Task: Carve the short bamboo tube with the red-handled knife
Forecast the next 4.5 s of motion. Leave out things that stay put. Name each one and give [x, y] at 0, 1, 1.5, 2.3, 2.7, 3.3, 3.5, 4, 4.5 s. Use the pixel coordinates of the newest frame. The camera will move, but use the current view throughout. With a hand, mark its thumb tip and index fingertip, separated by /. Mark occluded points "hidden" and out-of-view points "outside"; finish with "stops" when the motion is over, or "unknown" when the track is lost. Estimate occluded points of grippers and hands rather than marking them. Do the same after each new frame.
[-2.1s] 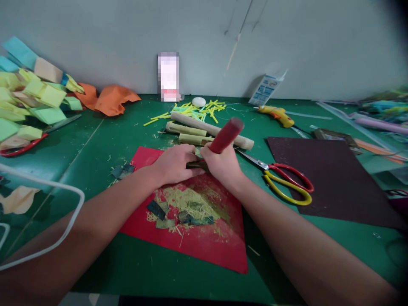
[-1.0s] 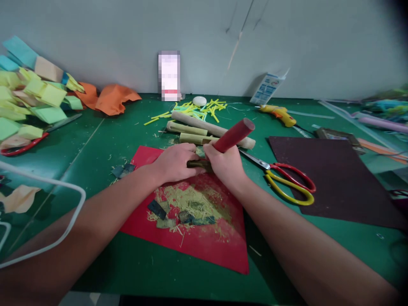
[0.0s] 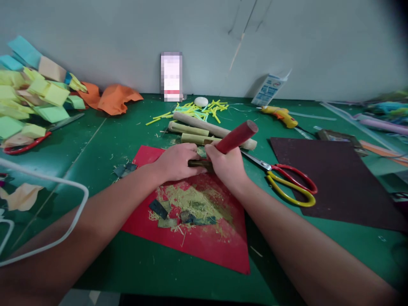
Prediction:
red-handled knife: [231, 139] [232, 139] [226, 141] [225, 142] [228, 139] [224, 139] [231, 137] [226, 137] [248, 143]
right hand: [208, 149]/[216, 157] [209, 150]/[217, 157] [206, 152]/[214, 158] [205, 152]/[214, 158] [208, 149]/[215, 156] [203, 151]/[213, 158] [208, 150]/[216, 156] [206, 152]/[214, 159] [217, 146]/[221, 156]

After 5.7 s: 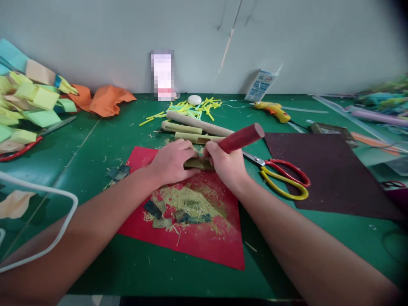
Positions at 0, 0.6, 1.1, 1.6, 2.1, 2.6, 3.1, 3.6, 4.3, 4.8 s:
red-handled knife: [233, 141] [220, 144] [224, 142] [226, 141] [226, 141] [211, 150] [232, 140] [233, 141] [231, 142] [234, 144]
right hand: [209, 147]/[210, 155] [200, 149]/[209, 158] [203, 148]/[209, 154] [205, 148]/[213, 154] [206, 149]/[212, 155] [196, 152]/[205, 160] [209, 146]/[205, 153] stops

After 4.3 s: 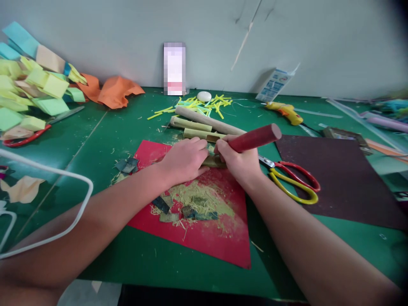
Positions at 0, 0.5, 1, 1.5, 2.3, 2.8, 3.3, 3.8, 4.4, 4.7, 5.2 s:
red-handled knife: [244, 141] [248, 143] [246, 143] [245, 143] [234, 141] [244, 139] [243, 139] stops

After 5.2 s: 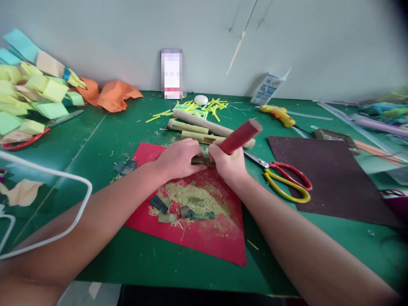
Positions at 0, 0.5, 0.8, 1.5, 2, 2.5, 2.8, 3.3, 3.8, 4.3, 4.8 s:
red-handled knife: [235, 140] [234, 140] [236, 138] [247, 142] [237, 142] [237, 136] [236, 142] [229, 144] [229, 146] [229, 152] [226, 147]
short bamboo tube: [200, 159] [199, 158] [199, 158] [200, 157] [200, 156] [197, 154] stops
left hand: [204, 164]/[197, 161] [204, 163]/[197, 161] [204, 163]/[196, 160] [202, 162]/[195, 157] [201, 161]/[195, 157] [201, 160]/[193, 156] [198, 156]/[192, 153] [197, 158]/[194, 155] [197, 158]/[196, 154] [199, 156]/[195, 154] [199, 157]/[194, 158]
right hand: [211, 149]/[218, 156] [211, 145]/[219, 153] [210, 144]/[218, 153] [221, 133]/[221, 140] [215, 139]/[214, 138] [213, 139]/[219, 145] [212, 139]/[216, 143] [207, 142]/[212, 146] [207, 143]/[214, 149] [209, 145]/[210, 152] [208, 145]/[220, 142]

